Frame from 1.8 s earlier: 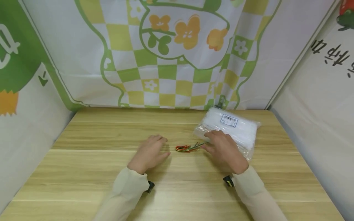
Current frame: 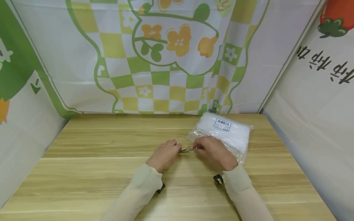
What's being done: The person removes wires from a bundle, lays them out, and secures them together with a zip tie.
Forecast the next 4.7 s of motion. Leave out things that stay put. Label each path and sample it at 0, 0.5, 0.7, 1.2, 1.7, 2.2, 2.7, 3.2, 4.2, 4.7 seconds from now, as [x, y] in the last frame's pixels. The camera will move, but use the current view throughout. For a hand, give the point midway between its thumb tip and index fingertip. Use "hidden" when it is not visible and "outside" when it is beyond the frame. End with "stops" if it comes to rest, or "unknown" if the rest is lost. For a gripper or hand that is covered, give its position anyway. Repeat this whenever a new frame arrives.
bundle of colored wires: [183, 151] [180, 149] [177, 150] [172, 153] [167, 156] [163, 158] [156, 154] [149, 151] [149, 153] [147, 154]
brown wire: hidden hidden hidden hidden [176, 155] [175, 156] [174, 152] [173, 149] [174, 147] [176, 147]
left hand: [174, 151] [170, 154] [169, 155] [164, 158] [159, 161] [155, 162] [150, 160] [142, 157] stops
right hand: [189, 149] [186, 147] [184, 148] [179, 151] [176, 156] [178, 156] [184, 150] [190, 147] [196, 145] [202, 142]

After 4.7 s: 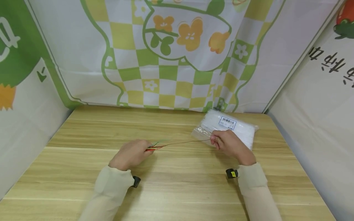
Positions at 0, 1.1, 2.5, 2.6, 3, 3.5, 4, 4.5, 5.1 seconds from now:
bundle of colored wires: [151, 148] [148, 146] [136, 147] [135, 146] [135, 148] [130, 150] [119, 151] [119, 150] [137, 150]
left hand: [145, 152] [143, 152] [135, 149] [134, 149] [133, 152] [129, 153] [120, 154] [116, 154] [130, 154]
right hand: [207, 140] [216, 139] [209, 144] [209, 144] [208, 146] [201, 148] [204, 147] [206, 146] [198, 145]

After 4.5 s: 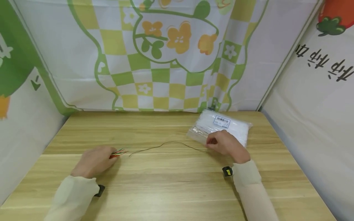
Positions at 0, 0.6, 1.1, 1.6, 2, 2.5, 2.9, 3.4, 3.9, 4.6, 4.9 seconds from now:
bundle of colored wires: [116, 154] [133, 153] [150, 152] [162, 155] [168, 156] [169, 158] [170, 159] [170, 158] [166, 154] [158, 151] [160, 151]
light green wire: hidden hidden hidden hidden hidden hidden hidden hidden [179, 153] [181, 145] [182, 145]
left hand: [112, 158] [126, 157] [143, 156] [155, 158] [160, 160] [162, 161] [162, 162] [162, 162] [158, 159] [153, 155] [155, 157]
right hand: [201, 146] [193, 145] [188, 147] [183, 149] [180, 152] [176, 156] [173, 157] [176, 156] [183, 151] [195, 142] [199, 140]

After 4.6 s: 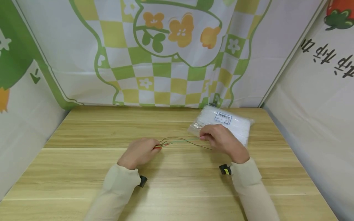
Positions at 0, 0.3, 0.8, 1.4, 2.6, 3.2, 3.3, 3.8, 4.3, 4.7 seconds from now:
bundle of colored wires: [159, 146] [160, 146] [164, 148] [159, 146] [143, 149] [138, 154] [136, 154] [131, 151] [127, 150] [125, 150]
light green wire: [181, 141] [183, 140] [186, 140] [185, 141] [178, 144] [177, 147] [176, 147] [173, 146] stops
left hand: [153, 150] [155, 152] [160, 153] [156, 150] [139, 152] [134, 158] [132, 157] [127, 154] [122, 153] [121, 153]
right hand: [196, 138] [200, 136] [204, 134] [207, 135] [210, 139] [213, 139] [213, 140] [210, 141] [208, 140] [207, 141]

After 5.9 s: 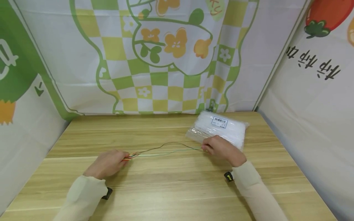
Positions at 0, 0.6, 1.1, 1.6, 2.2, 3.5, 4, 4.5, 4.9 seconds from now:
bundle of colored wires: [128, 158] [125, 158] [117, 157] [112, 157] [118, 155] [152, 156] [165, 160] stops
light green wire: [165, 154] [164, 157] [162, 159] [161, 160] stops
left hand: [124, 162] [121, 162] [114, 161] [109, 161] [114, 160] [142, 161] [155, 163] [162, 165] [159, 165]
right hand: [198, 148] [198, 149] [197, 148] [198, 146] [200, 148] [182, 155] [170, 159] [169, 161] [173, 158]

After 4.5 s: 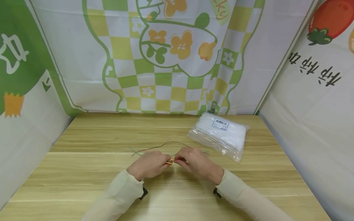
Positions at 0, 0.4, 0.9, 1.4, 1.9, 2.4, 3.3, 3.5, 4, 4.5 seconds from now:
bundle of colored wires: [170, 161] [167, 160] [166, 161] [151, 161] [148, 159] stops
left hand: [163, 163] [160, 164] [160, 164] [148, 165] [145, 162] stops
right hand: [170, 160] [174, 157] [176, 155] [193, 150] [193, 149] [196, 148] [203, 146] [204, 146] [203, 149] [202, 150]

